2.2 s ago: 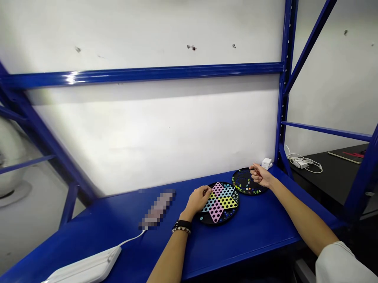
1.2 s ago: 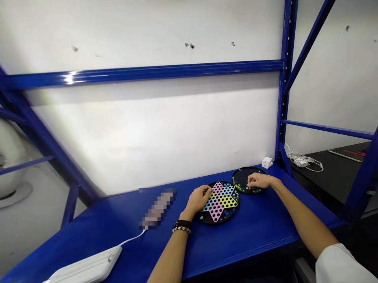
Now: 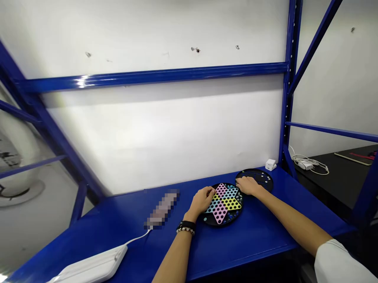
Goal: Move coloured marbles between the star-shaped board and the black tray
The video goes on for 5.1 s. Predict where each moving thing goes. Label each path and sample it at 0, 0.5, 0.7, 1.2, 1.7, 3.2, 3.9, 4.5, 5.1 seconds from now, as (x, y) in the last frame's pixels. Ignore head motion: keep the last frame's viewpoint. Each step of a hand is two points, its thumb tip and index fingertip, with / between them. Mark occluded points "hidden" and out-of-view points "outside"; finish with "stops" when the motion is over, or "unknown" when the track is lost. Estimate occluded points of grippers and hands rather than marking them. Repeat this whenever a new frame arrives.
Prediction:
left hand: (214, 190)/(216, 195) (214, 189)/(215, 195) (214, 189)/(215, 195) (210, 185)/(212, 190) (205, 182)/(208, 187) (202, 181)/(205, 185) (204, 182)/(208, 186) stops
right hand: (238, 185)/(238, 185) (239, 188)/(238, 187) (239, 188)/(238, 187) (228, 186)/(229, 188) (207, 218)/(208, 212) (216, 193)/(214, 194) (243, 190)/(238, 189) (245, 192)/(241, 189) (241, 178)/(241, 179)

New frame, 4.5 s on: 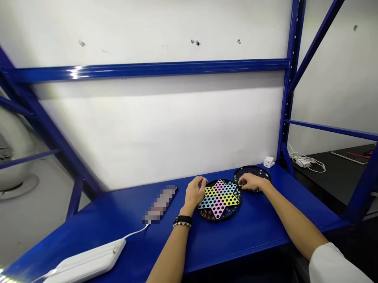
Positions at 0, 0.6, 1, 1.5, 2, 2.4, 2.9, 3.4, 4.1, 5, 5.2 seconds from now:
right hand: (243, 188)/(239, 186) (239, 174)/(239, 176) (246, 166)/(249, 171) (255, 189)/(253, 191) (247, 180)/(250, 181) (257, 158)/(259, 163) (258, 182)/(263, 183) (256, 189)/(259, 188) (254, 187)/(259, 188) (244, 192)/(248, 191) (242, 190)/(246, 190)

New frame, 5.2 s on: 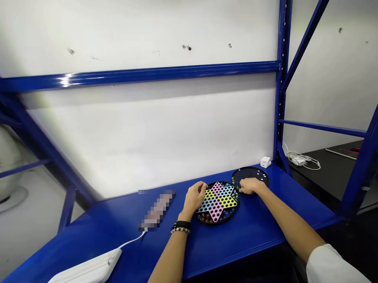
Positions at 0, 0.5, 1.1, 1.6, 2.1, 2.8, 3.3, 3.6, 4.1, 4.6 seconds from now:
handful of yellow marbles: hidden hidden hidden (247, 176) (249, 166) (236, 180) (234, 179) (213, 185) hidden hidden
right hand: (240, 192)/(244, 191) (224, 181)/(225, 181) (225, 184)/(224, 186) (246, 178)/(247, 177) (246, 158)/(243, 165) (234, 180)/(236, 182) (232, 179)/(231, 180) (213, 185)/(213, 186) (205, 187)/(205, 186) (202, 187)/(202, 186)

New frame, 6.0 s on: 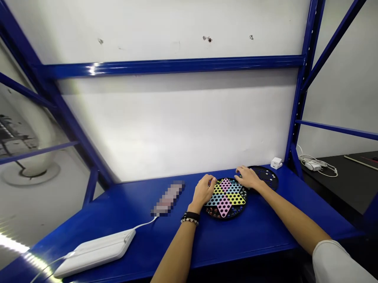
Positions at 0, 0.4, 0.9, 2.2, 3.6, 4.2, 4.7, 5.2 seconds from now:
handful of green marbles: hidden (261, 181) (262, 183) (259, 171) (245, 177) hidden hidden hidden
right hand: (236, 176)/(237, 174) (260, 191)/(261, 187) (265, 192)/(262, 188) (255, 165)/(256, 169) (245, 176)/(244, 177) stops

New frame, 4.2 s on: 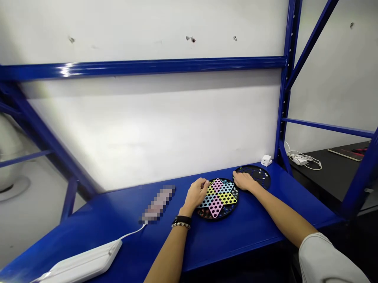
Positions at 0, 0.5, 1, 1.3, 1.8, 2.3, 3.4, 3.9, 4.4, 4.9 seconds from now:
handful of green marbles: hidden hidden hidden hidden (249, 168) (245, 170) (200, 191) hidden hidden hidden
left hand: (208, 181)/(209, 186) (208, 181)/(210, 187) (209, 182)/(210, 187) (209, 182)/(209, 188) (194, 178)/(198, 177) (193, 185)/(196, 183) (197, 181)/(197, 185) (192, 178)/(192, 182) stops
right hand: (235, 179)/(234, 176) (234, 179)/(234, 176) (236, 178)/(237, 177) (235, 176)/(236, 177) (248, 162)/(248, 165) (243, 168)/(245, 170) (197, 193)/(199, 193) (190, 195)/(192, 195) (185, 206)/(189, 199) (188, 198)/(186, 187)

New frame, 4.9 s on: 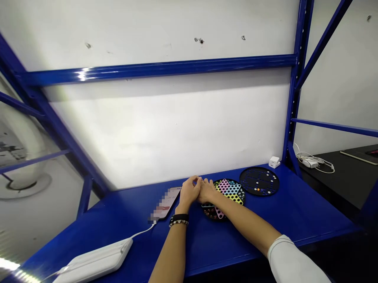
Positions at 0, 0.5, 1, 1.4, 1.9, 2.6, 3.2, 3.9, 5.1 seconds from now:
round black tray: (259, 181) (259, 181) (259, 181) (259, 181) (259, 181) (259, 181) (259, 181) (260, 182) (242, 161)
left hand: (201, 178)/(202, 182) (201, 178)/(202, 182) (204, 179)/(203, 183) (215, 182)/(216, 184) (230, 187)/(230, 187) (208, 191)/(210, 189) (209, 190)/(209, 192) (208, 186)/(208, 188) (208, 184)/(209, 187)
right hand: (195, 199)/(193, 187) (231, 176)/(231, 177) (258, 193)/(255, 189) (242, 181)/(242, 179) (227, 186)/(229, 183) (230, 181)/(231, 180) (238, 184)/(240, 182) (249, 191)/(250, 189) (256, 152)/(256, 155)

